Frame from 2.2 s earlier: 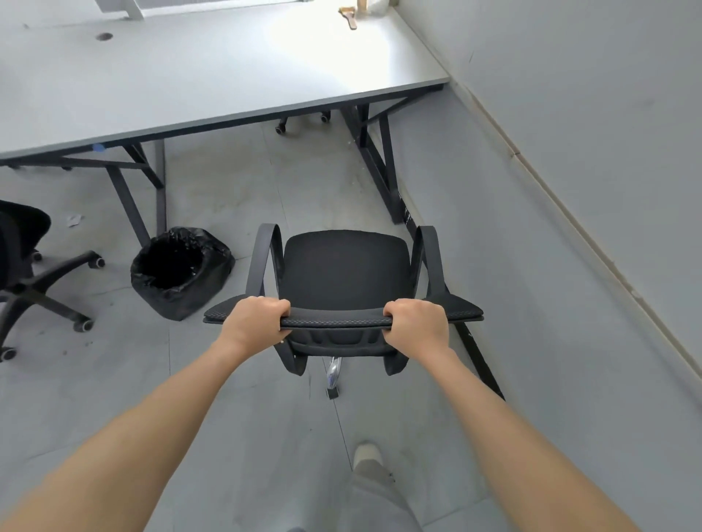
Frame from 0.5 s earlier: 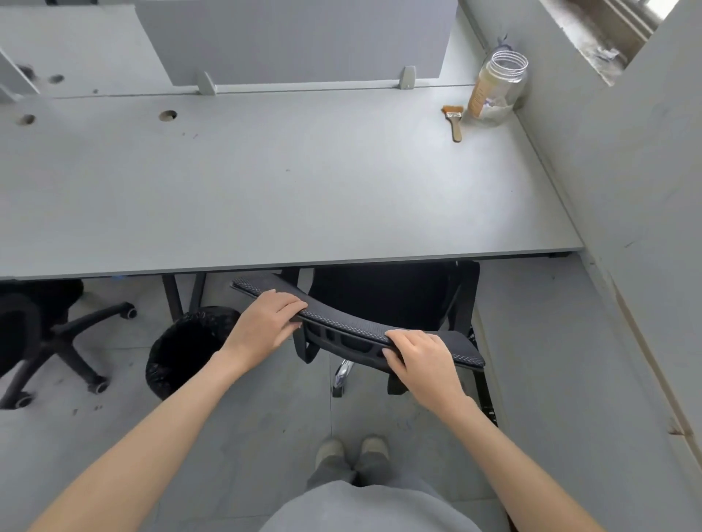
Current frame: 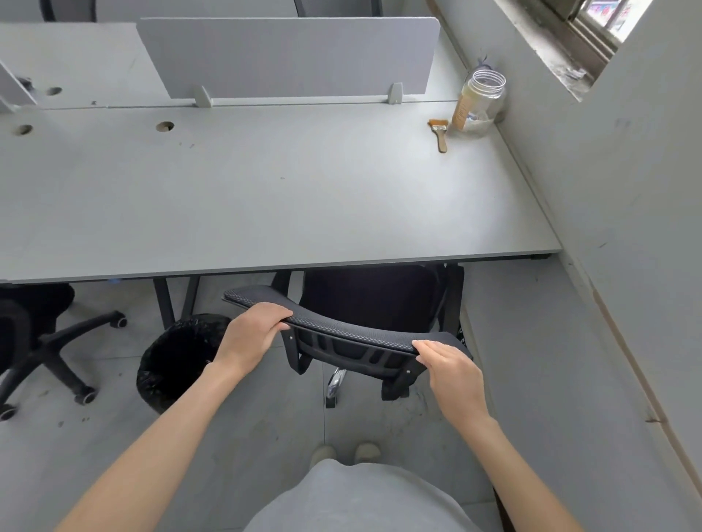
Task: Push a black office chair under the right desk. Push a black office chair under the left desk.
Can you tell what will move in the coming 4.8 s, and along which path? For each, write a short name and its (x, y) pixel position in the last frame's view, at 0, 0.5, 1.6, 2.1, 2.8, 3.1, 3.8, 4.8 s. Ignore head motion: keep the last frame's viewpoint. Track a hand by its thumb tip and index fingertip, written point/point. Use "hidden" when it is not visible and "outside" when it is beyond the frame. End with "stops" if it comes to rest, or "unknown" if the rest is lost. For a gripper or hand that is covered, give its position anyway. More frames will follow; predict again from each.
black office chair with chrome base: (362, 324) (341, 343) (337, 347) (343, 319) stops
left hand: (280, 325)/(287, 314) (286, 380)/(288, 361) (262, 380)/(261, 364) (222, 438)/(232, 421) outside outside outside outside
right hand: (428, 364)/(418, 351) (444, 358)/(433, 343) (425, 367)/(423, 351) (286, 393)/(270, 378) (65, 519)/outside outside outside outside

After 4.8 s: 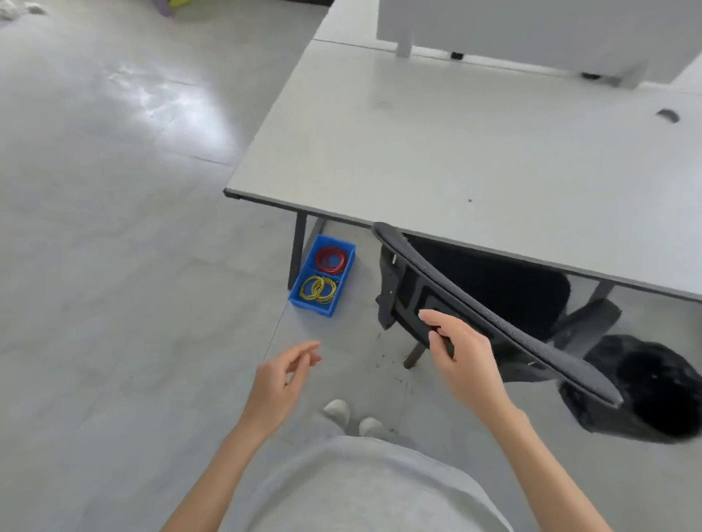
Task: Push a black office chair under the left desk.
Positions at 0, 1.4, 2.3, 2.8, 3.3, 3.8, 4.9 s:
black mesh office chair: (483, 313) (464, 318) (465, 332) (469, 323) (469, 323) (469, 323) hidden
left hand: (307, 357)/(322, 347) (464, 361)/(464, 340) (475, 364)/(438, 348) (400, 372)/(405, 354) (155, 465)/(157, 444) (32, 309)/(33, 297) (73, 7)/(82, 4)
right hand: (433, 334)/(420, 313) (618, 386)/(610, 375) (631, 409)/(620, 395) (518, 406)/(499, 377) (286, 376)/(270, 362) (147, 255)/(134, 249) (153, 53)/(149, 43)

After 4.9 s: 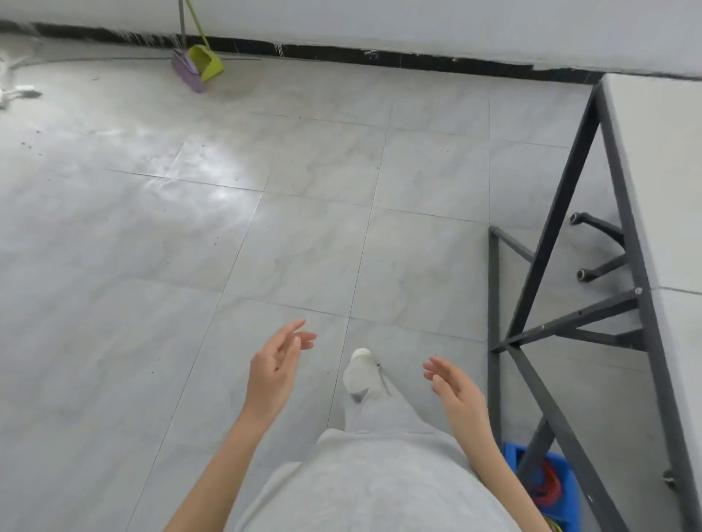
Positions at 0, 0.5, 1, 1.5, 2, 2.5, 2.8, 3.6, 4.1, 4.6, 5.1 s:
black office chair with white-specked seat: (609, 247) (609, 247) (609, 247) (609, 247) (609, 247) (609, 247) (609, 247) (609, 247) outside outside outside
left hand: (298, 339)/(309, 321) (320, 166)/(330, 154) outside outside outside outside outside outside outside outside outside
right hand: (434, 379)/(425, 361) (407, 133)/(401, 114) (471, 78)/(472, 62) outside outside outside outside outside outside outside outside

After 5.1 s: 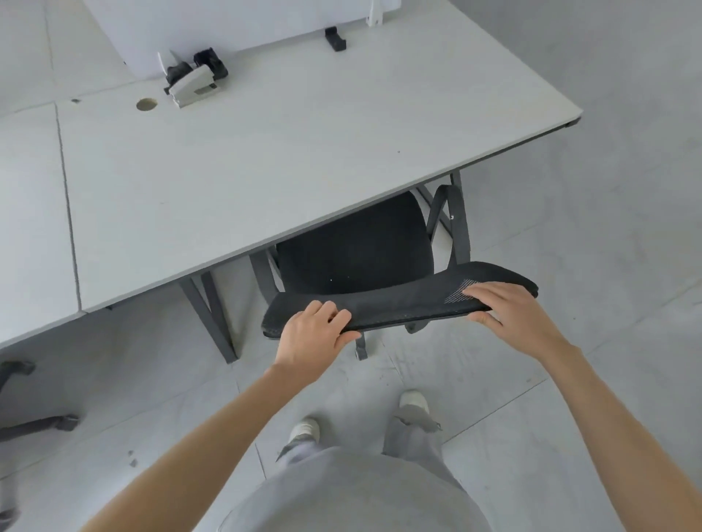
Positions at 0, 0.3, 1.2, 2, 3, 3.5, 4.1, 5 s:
black office chair with white-specked seat: (362, 280) (366, 278) (375, 302) (371, 276) (367, 260) stops
left hand: (354, 327)/(338, 325) (413, 320)/(387, 313) (450, 406)/(410, 397) (445, 318)/(415, 311) (416, 348)/(412, 333) outside outside unknown
right hand: (468, 312)/(469, 297) (499, 285)/(495, 263) (554, 355)/(543, 347) (526, 276)/(524, 267) (506, 291)/(486, 278) (373, 519)/(355, 531) outside outside

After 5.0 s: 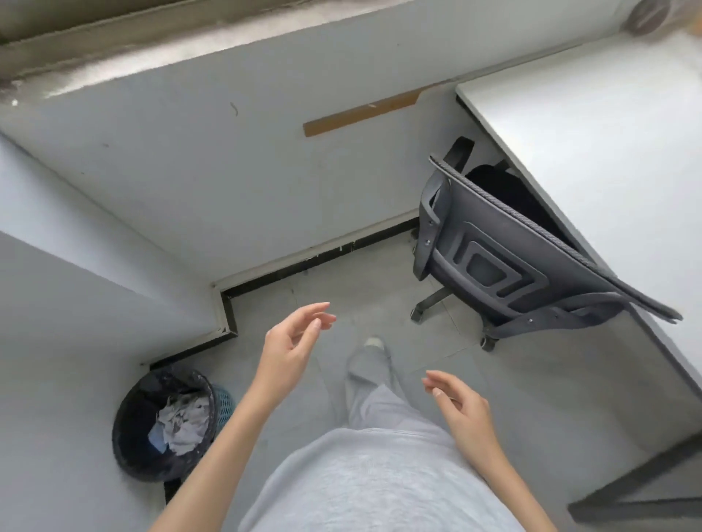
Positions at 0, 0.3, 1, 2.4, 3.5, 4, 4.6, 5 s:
black office chair with grey mesh back: (510, 258) (510, 258) (492, 255) (507, 270) (508, 318) (494, 328) (525, 322) (562, 301)
left hand: (322, 323)/(333, 309) (377, 243)/(394, 234) (464, 206)/(473, 200) (484, 199)/(487, 202) (459, 240)/(468, 246) (407, 289)/(414, 284) (462, 287)/(463, 285) (518, 266)/(518, 262)
right hand: (432, 391)/(423, 376) (438, 254)/(433, 234) (563, 284)/(574, 278) (571, 326)/(587, 308) (473, 387)/(492, 385) (495, 469)/(516, 433) (579, 447)/(575, 431) (645, 403)/(650, 382)

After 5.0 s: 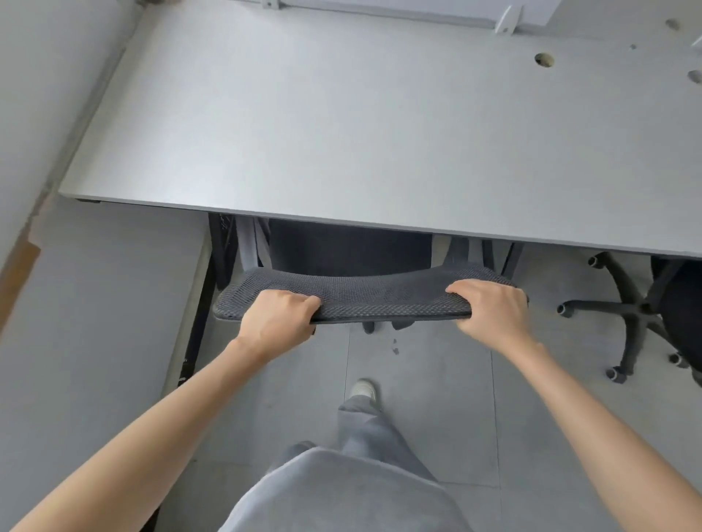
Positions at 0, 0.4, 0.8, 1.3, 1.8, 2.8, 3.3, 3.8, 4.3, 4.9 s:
black office chair with white-specked seat: (675, 307) (675, 307) (675, 307) (675, 307) (675, 307) (675, 307) (675, 307) (675, 307) (675, 307) outside
black office chair with grey mesh back: (356, 280) (341, 259) (332, 249) (343, 249) (305, 244) stops
left hand: (302, 324)/(298, 321) (279, 266)/(276, 269) (276, 254)/(274, 250) (321, 260)/(328, 245) (411, 389)/(431, 388) outside outside outside outside outside
right hand: (461, 316)/(449, 294) (429, 290)/(425, 269) (419, 268)/(415, 251) (404, 270)/(401, 251) (446, 457)/(456, 435) outside outside outside outside outside

